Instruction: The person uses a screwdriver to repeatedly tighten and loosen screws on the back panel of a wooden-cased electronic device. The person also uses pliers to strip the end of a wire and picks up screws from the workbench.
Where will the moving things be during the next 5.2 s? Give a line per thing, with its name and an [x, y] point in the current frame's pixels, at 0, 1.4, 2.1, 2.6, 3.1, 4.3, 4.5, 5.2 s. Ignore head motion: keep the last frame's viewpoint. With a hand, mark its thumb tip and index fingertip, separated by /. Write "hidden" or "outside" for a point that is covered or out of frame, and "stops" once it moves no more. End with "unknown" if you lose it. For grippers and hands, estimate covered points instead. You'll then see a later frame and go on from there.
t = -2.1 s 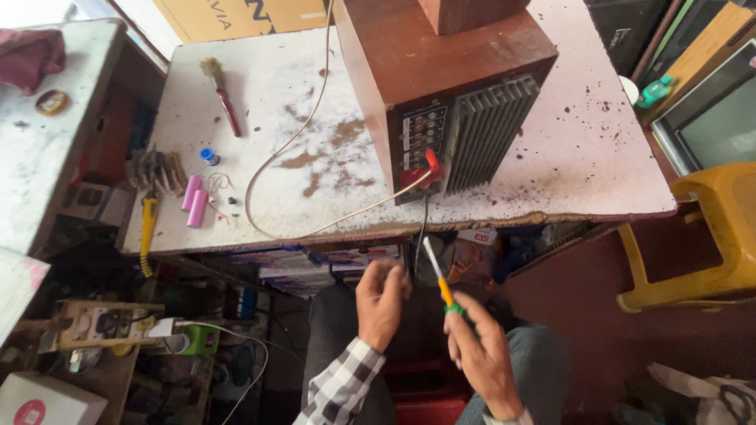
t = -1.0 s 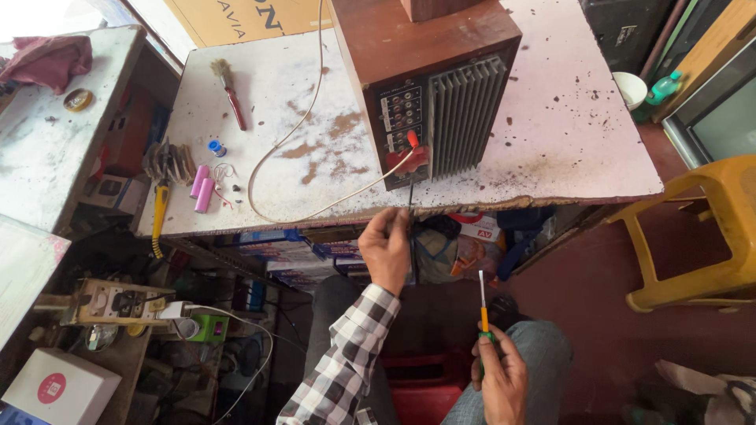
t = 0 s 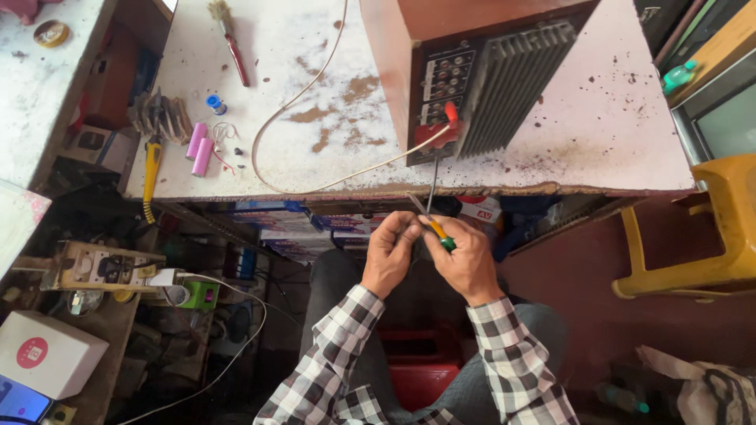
green and yellow screwdriver: [441, 234] [528, 140] stops
black power cord: [431, 195] [413, 190] [404, 193] [400, 188] [395, 187] [396, 184] [393, 186] [416, 195]
wooden tool drawer: hidden hidden [358, 201] [352, 211] [371, 216] [364, 216] hidden hidden
left hand: [419, 226]/[419, 222] [403, 240]/[396, 237] [388, 239]/[383, 235] [386, 236]/[379, 233] [378, 233]/[371, 231] [383, 236]/[375, 231] [378, 236]/[369, 231] [396, 243]/[395, 239]
right hand: [424, 232]/[425, 214] [501, 174]/[500, 187] [349, 204]/[363, 186] [335, 203]/[341, 195] [348, 206]/[361, 203] [378, 192]/[388, 189] [380, 185]/[389, 184] [475, 292]/[452, 271]

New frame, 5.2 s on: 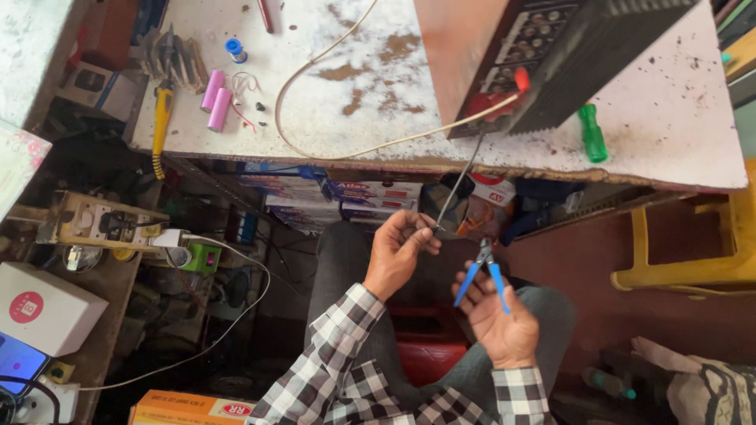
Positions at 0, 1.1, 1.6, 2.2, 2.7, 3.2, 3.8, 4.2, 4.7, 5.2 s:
blue-handled pliers: [484, 272] [453, 253] [452, 251] [451, 254] [469, 277] [484, 275] [385, 231] hidden hidden hidden
black power cord: [458, 181] [462, 182] [462, 180] [459, 182] [456, 180] [456, 180] [456, 180] [456, 180] [456, 180] [483, 141]
left hand: [428, 230]/[427, 225] [423, 239]/[430, 241] [422, 239]/[427, 239] [424, 239]/[425, 236] [426, 263]/[422, 270] [463, 272]/[470, 253] [329, 245]/[334, 240] [318, 266]/[313, 256] [447, 217]/[447, 214] [519, 131]/[512, 137]
right hand: [510, 289]/[484, 264] [441, 256]/[442, 245] [438, 255]/[434, 241] [439, 256]/[439, 251] [467, 276]/[449, 278] [476, 281]/[491, 253] [382, 237]/[393, 213] [350, 188]/[360, 179] [626, 168]/[618, 178] [534, 254]/[533, 253]

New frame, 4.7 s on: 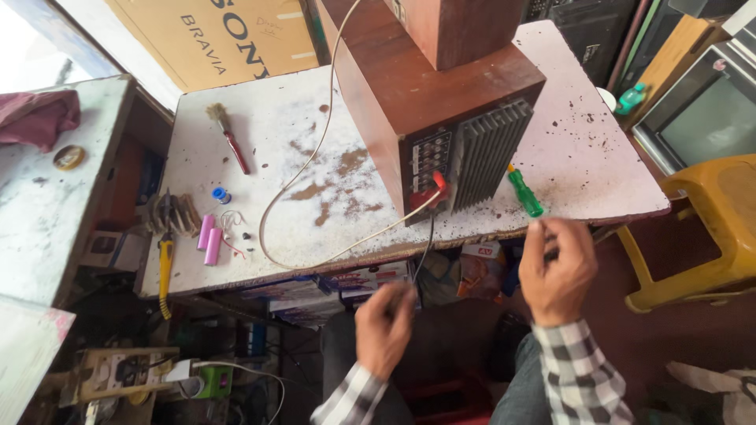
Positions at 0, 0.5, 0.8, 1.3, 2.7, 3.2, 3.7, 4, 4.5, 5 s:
green and yellow screwdriver: [520, 185] [520, 185] [520, 185] [524, 188] [422, 376] [474, 299] [467, 312] [464, 317] [439, 359] [477, 284]
black power cord: [425, 250] [431, 217] [432, 244] [437, 242] [431, 259] stops
left hand: [409, 292]/[410, 289] [447, 209]/[444, 214] [472, 277]/[466, 285] [463, 282]/[455, 261] [321, 286]/[329, 291] [404, 320]/[438, 292] [396, 320]/[425, 297] [400, 335]/[419, 305] [424, 364]/[427, 327] [430, 275]/[424, 264]
right hand: [530, 222]/[530, 230] [497, 307]/[497, 306] [537, 288]/[538, 287] [525, 194]/[530, 191] [418, 383]/[423, 365] [476, 316]/[481, 286] [472, 329]/[468, 301] [463, 332]/[459, 303] [440, 371]/[438, 346] [483, 299]/[481, 275]

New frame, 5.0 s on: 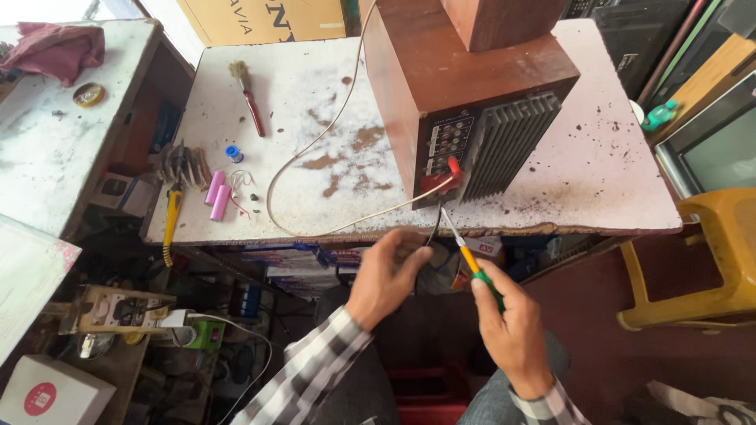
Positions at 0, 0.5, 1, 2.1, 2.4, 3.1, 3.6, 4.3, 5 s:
green and yellow screwdriver: [471, 263] [448, 246] [444, 246] [450, 232] [445, 242] [444, 240] [446, 246] [447, 252] [448, 251]
left hand: [427, 248]/[422, 236] [435, 213]/[437, 202] [431, 209]/[433, 204] [431, 225]/[436, 228] [435, 212]/[432, 221] [436, 206]/[436, 213] [438, 209]/[441, 216] [432, 210]/[445, 203] [420, 203]/[430, 199]
right hand: [475, 276]/[477, 254] [450, 259]/[452, 243] [447, 262]/[447, 248] [450, 259]/[459, 249] [448, 256]/[447, 250] [446, 263]/[451, 252] [443, 272]/[450, 259] [451, 266]/[450, 260] [452, 271]/[462, 256]

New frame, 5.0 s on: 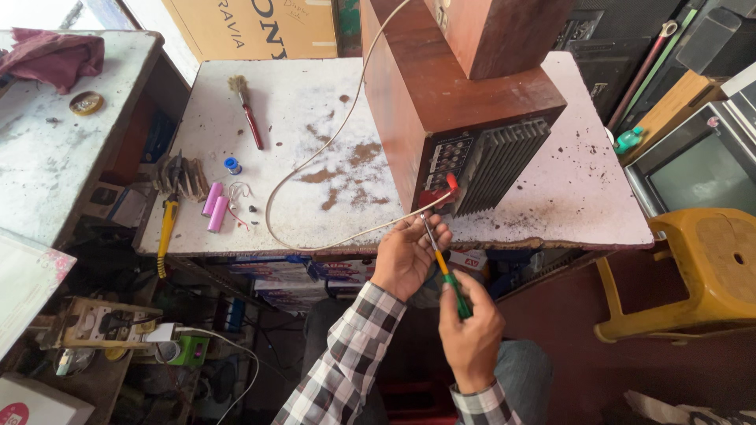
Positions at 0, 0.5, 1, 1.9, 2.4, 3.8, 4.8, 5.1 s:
green and yellow screwdriver: [445, 268] [449, 267] [452, 271] [458, 270] [448, 249] [457, 242] [434, 261] [433, 261]
left hand: [418, 222]/[426, 218] [419, 218]/[427, 216] [422, 218]/[427, 214] [301, 191]/[299, 193] [415, 207]/[407, 200] [412, 197]/[405, 161] [430, 212]/[438, 216] [430, 212]/[438, 218]
right hand: [450, 287]/[459, 272] [453, 289]/[464, 274] [455, 292]/[469, 282] [458, 294]/[476, 269] [445, 267]/[454, 243] [470, 257]/[460, 244] [451, 176]/[454, 174] [456, 186]/[456, 188]

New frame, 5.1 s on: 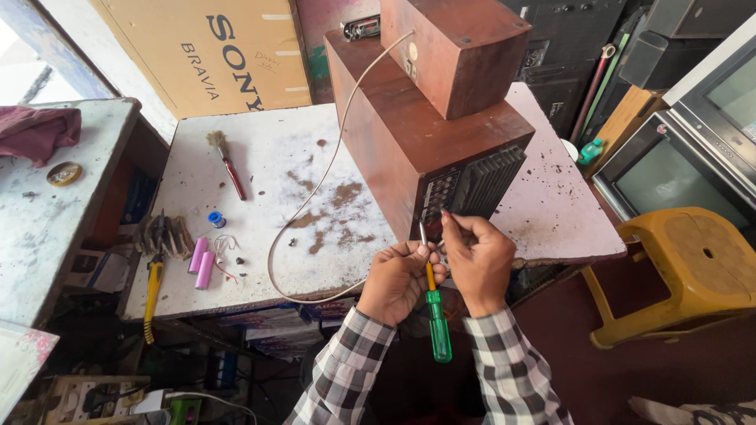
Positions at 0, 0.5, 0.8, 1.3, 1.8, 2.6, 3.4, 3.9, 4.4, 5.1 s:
green and yellow screwdriver: [432, 293] [432, 290] [432, 291] [430, 292] [427, 294] [388, 223] [404, 227] [404, 221] [406, 216] [407, 215]
beige cable with red plug: [270, 260] [271, 262] [269, 259] [265, 258] [264, 261] [281, 256] [285, 253] [282, 255] [284, 256] [290, 258]
left hand: [424, 244]/[432, 249] [423, 244]/[430, 248] [424, 247]/[430, 250] [423, 247]/[431, 250] [424, 250]/[431, 254] [410, 153]/[399, 154] [417, 162]/[405, 163] [416, 155]/[405, 161] [421, 149]/[409, 159] [422, 148]/[412, 159]
right hand: [446, 218]/[446, 219] [439, 219]/[439, 218] [436, 220]/[437, 219] [433, 219]/[438, 218] [433, 221]/[439, 216] [439, 224]/[440, 218] [430, 222]/[437, 217] [433, 221]/[435, 223] [435, 216]/[439, 219] [438, 224]/[441, 227]

